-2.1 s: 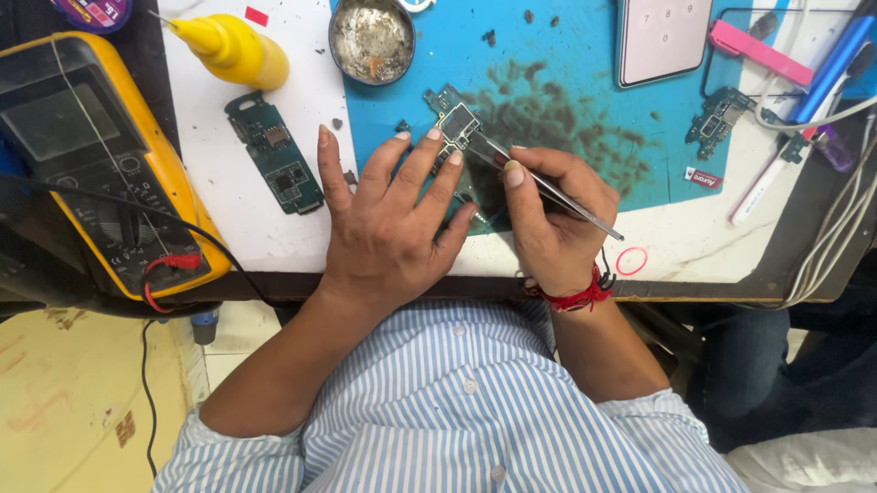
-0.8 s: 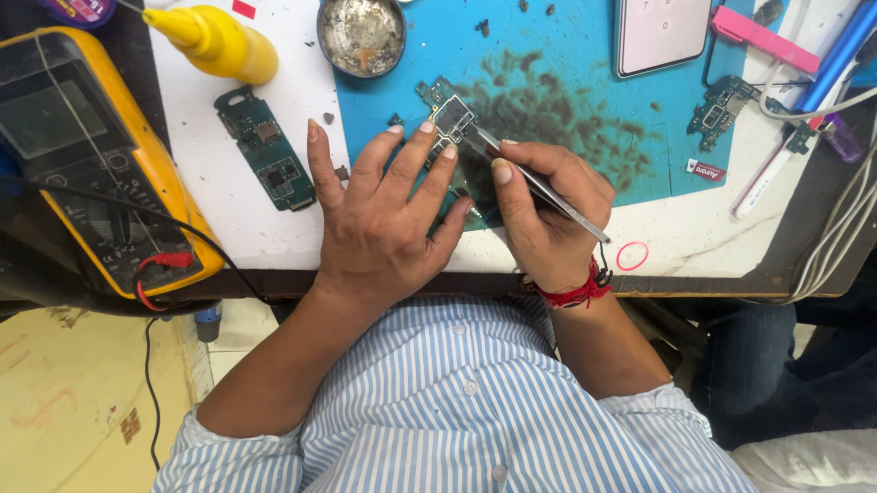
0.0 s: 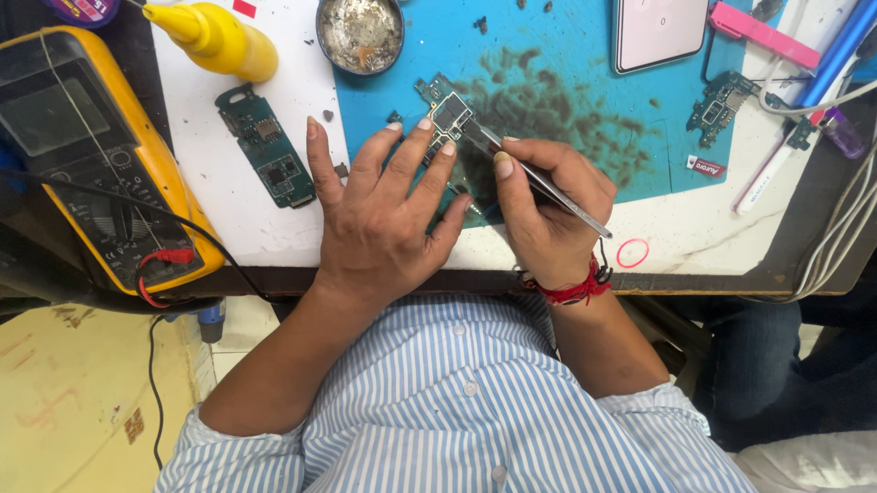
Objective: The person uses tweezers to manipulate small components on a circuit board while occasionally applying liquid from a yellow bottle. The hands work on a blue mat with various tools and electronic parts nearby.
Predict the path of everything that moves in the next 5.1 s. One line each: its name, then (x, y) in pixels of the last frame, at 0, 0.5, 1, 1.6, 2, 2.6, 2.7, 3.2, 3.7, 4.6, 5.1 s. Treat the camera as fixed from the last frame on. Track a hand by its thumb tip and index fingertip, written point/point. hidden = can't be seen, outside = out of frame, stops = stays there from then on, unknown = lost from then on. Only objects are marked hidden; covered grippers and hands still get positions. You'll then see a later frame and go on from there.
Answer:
metal tweezers: (539, 178) (537, 180) (536, 180) (538, 179) (540, 177) (539, 179) (541, 178) (540, 176) (539, 176) (618, 219) (648, 42)
left hand: (462, 198)/(443, 151) (463, 198)/(443, 151) (464, 196)/(444, 149) (463, 198)/(443, 149) (463, 196)/(442, 148) (464, 194)/(443, 147) (462, 196)/(444, 148) (463, 194)/(443, 147) (461, 194)/(443, 146) (484, 248)/(433, 244) (478, 218)/(443, 220)
right hand: (499, 141)/(504, 126) (504, 157)/(509, 146) (503, 156)/(508, 145) (507, 156)/(511, 146) (511, 154)/(514, 143) (509, 154)/(513, 143) (512, 154)/(514, 142) (510, 150)/(514, 138) (505, 152)/(512, 142) (605, 215)/(608, 196) outside

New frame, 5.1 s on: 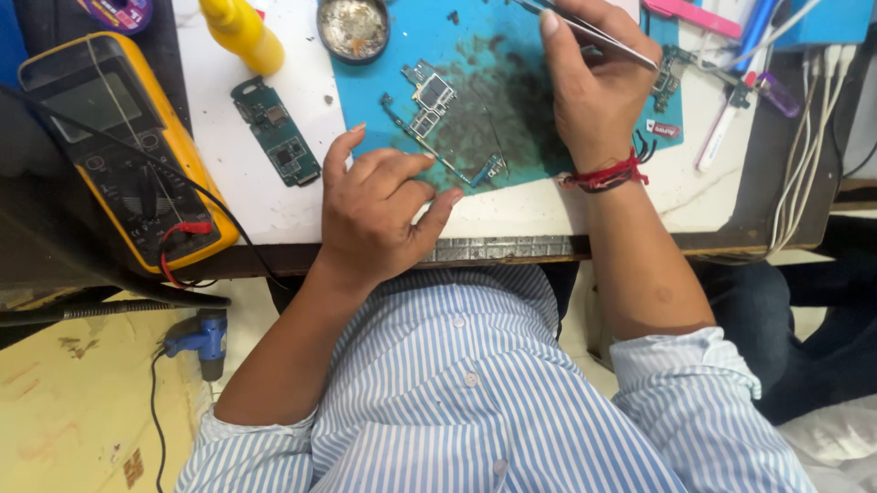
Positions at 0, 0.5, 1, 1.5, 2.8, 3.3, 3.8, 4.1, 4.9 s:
metal tweezers: (582, 27) (586, 32) (597, 48) (603, 126) (596, 124) (519, 131) (506, 135) (482, 145) (481, 151)
yellow needle-tip bottle: (245, 34) (245, 34) (245, 34) (435, 77) (225, 13) (198, 33) stops
left hand: (457, 196)/(426, 201) (454, 183)/(433, 185) (292, 77)/(191, 31) (402, 87)/(416, 53) (263, 47)/outside (274, 92)/(132, 62) (415, 132)/(411, 117) stops
right hand: outside (551, 4)/outside (559, 28)/(563, 10) (575, 117)/(573, 108) (566, 116)/(566, 104) (484, 121)/(488, 107) (474, 124)/(476, 107) (462, 137)/(465, 118) (461, 137)/(465, 127)

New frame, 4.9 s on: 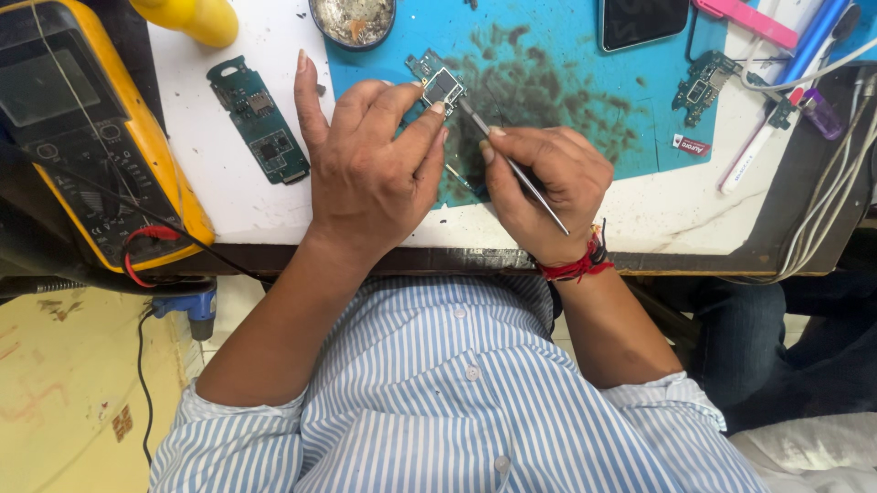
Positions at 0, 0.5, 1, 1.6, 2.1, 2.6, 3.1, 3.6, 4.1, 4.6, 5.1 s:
metal tweezers: (511, 164) (509, 168) (513, 167) (514, 166) (519, 161) (522, 158) (518, 163) (530, 157) (522, 166) (513, 170) (510, 177)
U-shaped phone circuit board: (438, 97) (438, 97) (438, 97) (438, 97) (438, 97) (438, 97) (438, 97) (438, 97) (445, 116) (452, 127) (454, 129)
left hand: (436, 134)/(432, 116) (435, 134)/(431, 115) (435, 134)/(434, 116) (436, 134)/(435, 117) (436, 134)/(435, 117) (436, 134)/(435, 117) (438, 134)/(436, 116) (440, 137)/(437, 118) (458, 164)/(429, 62) (471, 170)/(433, 63) (465, 169)/(433, 75)
right hand: (490, 146)/(497, 138) (489, 151)/(493, 143) (489, 150)/(496, 143) (492, 152)/(496, 147) (496, 145)/(501, 137) (497, 140)/(503, 131) (495, 147)/(502, 139) (509, 135)/(516, 127) (499, 148)/(508, 139) (490, 151)/(496, 143) (489, 153)/(496, 145)

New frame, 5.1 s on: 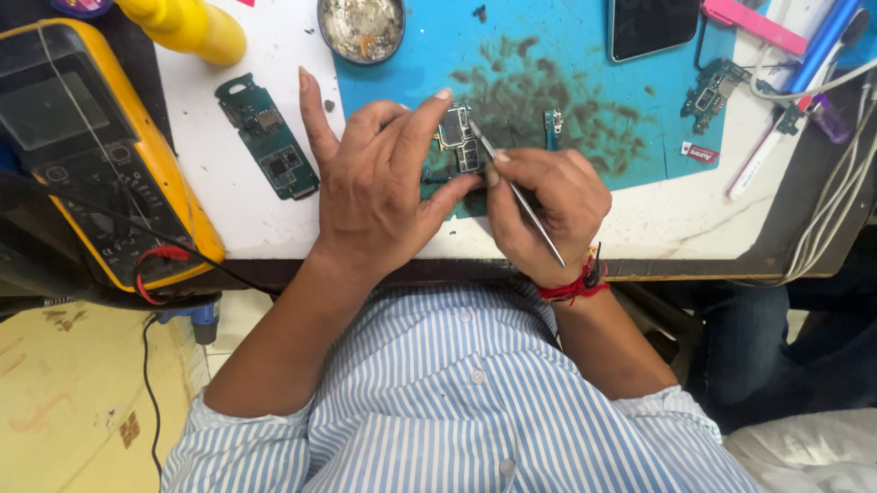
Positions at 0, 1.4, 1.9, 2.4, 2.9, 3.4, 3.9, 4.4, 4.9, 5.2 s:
left hand: (472, 180)/(441, 89) (469, 184)/(442, 98) (468, 181)/(439, 99) (475, 180)/(441, 94) (474, 180)/(447, 96) (472, 177)/(456, 115) (475, 178)/(455, 111) stops

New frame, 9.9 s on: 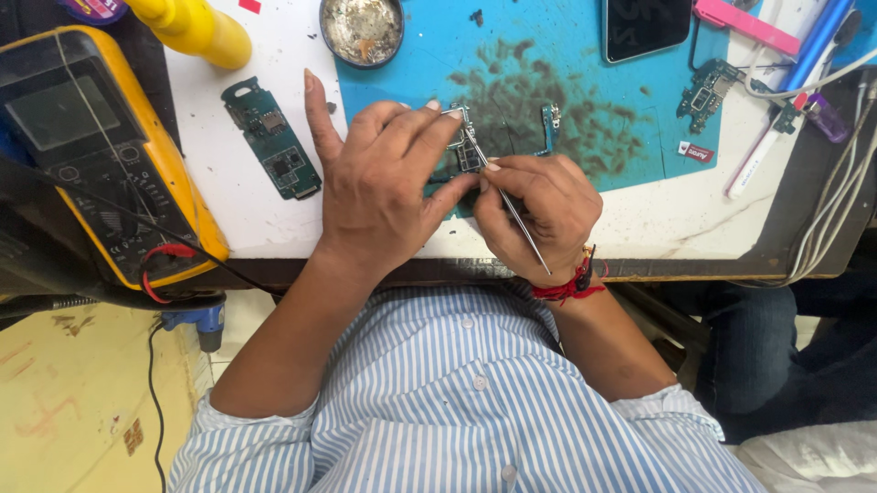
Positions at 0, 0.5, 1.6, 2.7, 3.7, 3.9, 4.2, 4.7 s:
left hand: (471, 181)/(454, 116) (470, 183)/(453, 127) (473, 182)/(447, 130) (469, 180)/(446, 132) (471, 181)/(446, 132) (467, 182)/(446, 132) (468, 181)/(445, 133) (467, 180)/(442, 126)

